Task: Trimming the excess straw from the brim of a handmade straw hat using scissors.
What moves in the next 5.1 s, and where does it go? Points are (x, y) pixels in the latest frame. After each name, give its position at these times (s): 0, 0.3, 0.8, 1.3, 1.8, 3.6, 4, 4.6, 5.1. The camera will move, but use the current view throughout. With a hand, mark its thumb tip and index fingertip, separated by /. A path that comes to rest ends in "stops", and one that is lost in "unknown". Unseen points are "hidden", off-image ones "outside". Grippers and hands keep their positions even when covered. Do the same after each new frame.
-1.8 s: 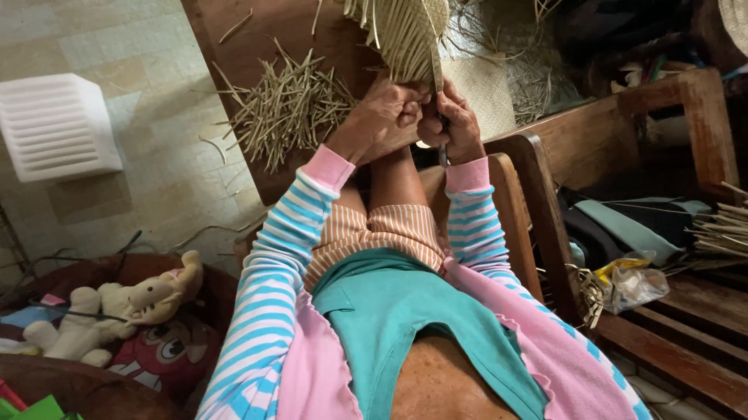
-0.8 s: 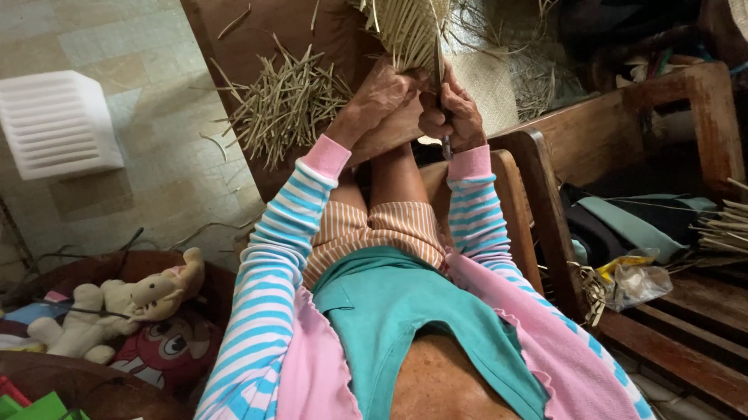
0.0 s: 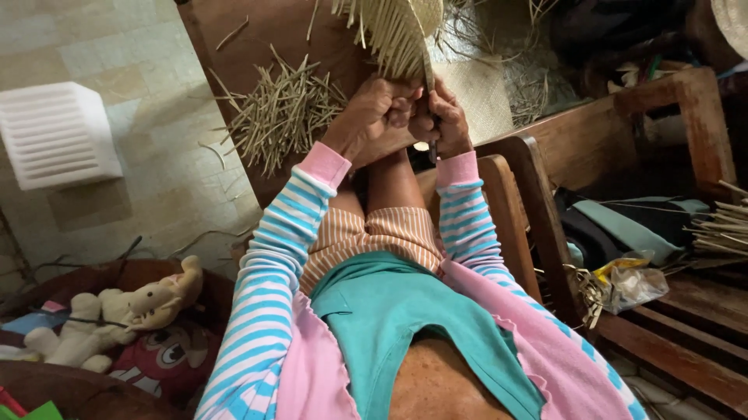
woven straw hat: (397, 29) (384, 31) (384, 37) (396, 22) (414, 31) (389, 38) (395, 41) stops
dark-handled cutting blade: (430, 111) (426, 112) (429, 111) (432, 111) (450, 117) (433, 118) (431, 117) (433, 113) (434, 120)
left hand: (420, 89)/(413, 95) (405, 97)/(409, 100) (368, 112)/(374, 92) (408, 68)/(402, 72) (418, 87)/(411, 92) (420, 94)/(411, 109) (419, 91)/(412, 100) (358, 57)/(364, 72) (399, 80)/(415, 74)
right hand: (431, 99)/(424, 94) (425, 99)/(414, 74) (426, 102)/(413, 78) (431, 101)/(421, 86) (445, 95)/(437, 80) (426, 99)/(415, 87) (428, 104)/(428, 99) (432, 98)/(427, 86) (433, 107)/(422, 94)

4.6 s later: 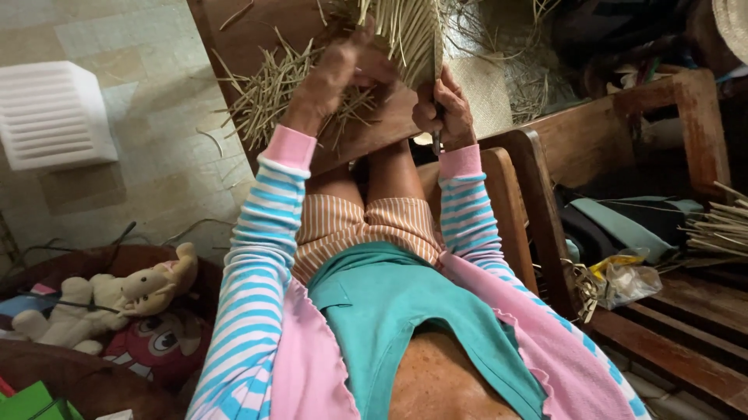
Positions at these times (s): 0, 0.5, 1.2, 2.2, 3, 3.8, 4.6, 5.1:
woven straw hat: (409, 30) (407, 29) (410, 35) (388, 36) (396, 35) (396, 8) (413, 3) (404, 10)
dark-handled cutting blade: (437, 103) (438, 109) (446, 108) (432, 106) (434, 105) (510, 68) (482, 53) (456, 60)
left hand: (364, 42)/(370, 58) (403, 71)/(419, 65) (423, 94)/(417, 85) (409, 87)/(416, 92) (425, 88)/(419, 96) (417, 45)/(429, 45) (399, 51)/(443, 54) (391, 51)/(424, 61)
right hand: (437, 87)/(432, 74) (437, 97)/(427, 83) (448, 94)/(438, 71) (431, 99)/(419, 78) (438, 101)/(426, 91) (513, 71)/(496, 39) (492, 52)/(483, 12) (459, 67)/(445, 41)

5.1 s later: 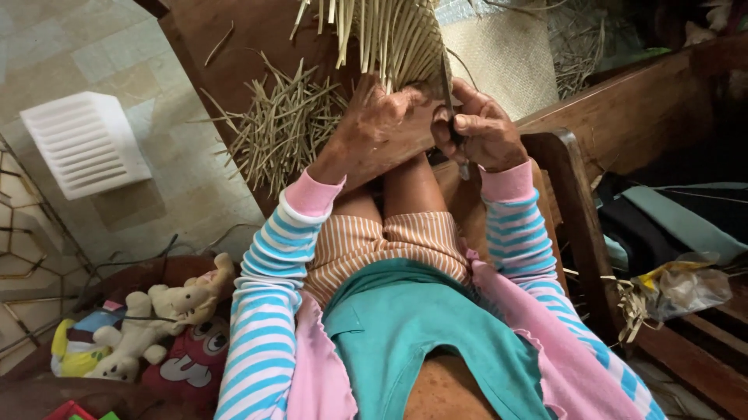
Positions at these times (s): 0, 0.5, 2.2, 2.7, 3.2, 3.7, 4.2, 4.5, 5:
woven straw hat: (392, 37) (400, 44) (386, 58) (430, 83) (340, 67) (349, 68) (385, 77) (397, 93) (388, 99)
dark-handled cutting blade: (452, 112) (453, 125) (431, 100) (461, 147) (417, 176) (423, 206) (445, 204) (450, 200) (436, 192)
left hand: (384, 82)/(420, 100) (411, 102)/(415, 112) (457, 142)/(443, 141) (341, 94)/(402, 118) (377, 152)/(388, 124) (387, 150)/(381, 137) (419, 144)/(411, 125) (431, 160)/(421, 151) (434, 173)/(415, 168)
right hand: (456, 123)/(438, 88) (455, 127)/(437, 92) (433, 126)/(431, 108) (462, 145)/(459, 130) (414, 173)/(406, 165) (422, 200)/(410, 173) (449, 202)/(437, 173) (449, 195)/(446, 162) (446, 192)/(446, 152)

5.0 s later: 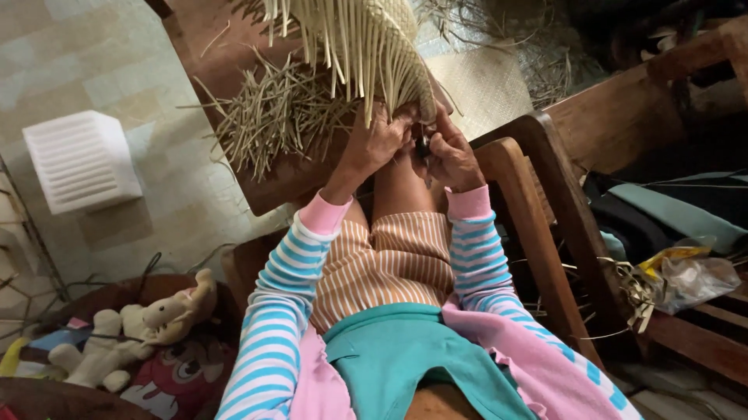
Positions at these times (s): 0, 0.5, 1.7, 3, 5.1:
woven straw hat: (372, 47) (383, 51) (379, 64) (376, 57) (388, 59)
left hand: (420, 127)/(402, 125) (428, 136)/(417, 127) (424, 140)/(414, 125) (404, 134)/(406, 116) (408, 113)/(417, 87)
right hand: (432, 138)/(429, 97) (441, 144)/(435, 105) (442, 145)/(435, 101) (430, 146)/(422, 128) (423, 143)/(416, 128)

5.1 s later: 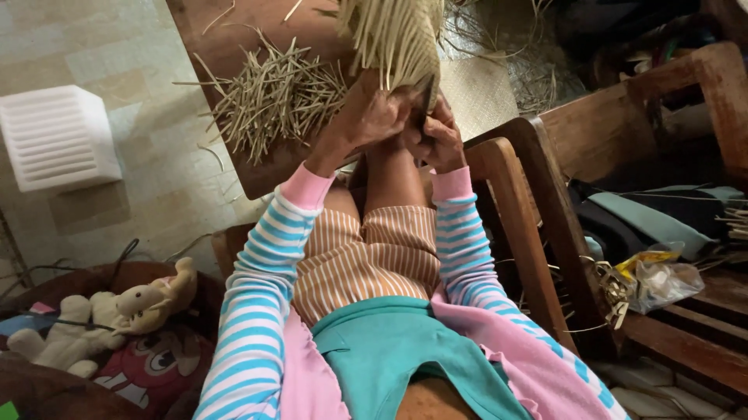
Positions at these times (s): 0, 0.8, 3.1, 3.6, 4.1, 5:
left hand: (410, 95)/(421, 69) (388, 109)/(379, 123) (404, 102)/(392, 102) (404, 98)/(399, 96) (389, 89)/(412, 105) (343, 113)/(346, 112)
right hand: (424, 124)/(418, 108) (428, 121)/(420, 86) (428, 126)/(429, 95) (426, 122)/(420, 92) (425, 122)/(419, 105) (423, 123)/(420, 110)

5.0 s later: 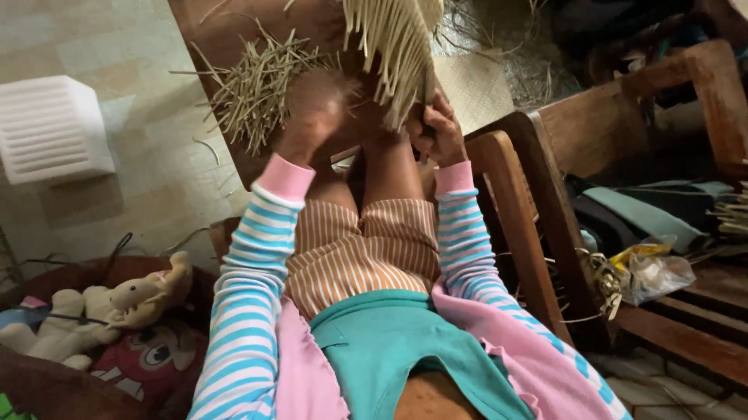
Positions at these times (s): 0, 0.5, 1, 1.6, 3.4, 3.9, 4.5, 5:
woven straw hat: (397, 42) (391, 36) (405, 41) (410, 46) (383, 25) (389, 37) stops
left hand: (344, 106)/(347, 105) (368, 65)/(416, 83) (405, 103)/(398, 109) (419, 118)/(420, 120) (364, 60)/(398, 84) (380, 88)/(389, 90) (400, 103)/(398, 89) (409, 96)/(409, 98)
right hand: (424, 116)/(421, 102) (417, 118)/(414, 102) (434, 114)/(424, 90) (437, 116)/(436, 98) (417, 114)/(408, 88) (419, 112)/(407, 85) (424, 111)/(414, 96) (424, 109)/(413, 93)

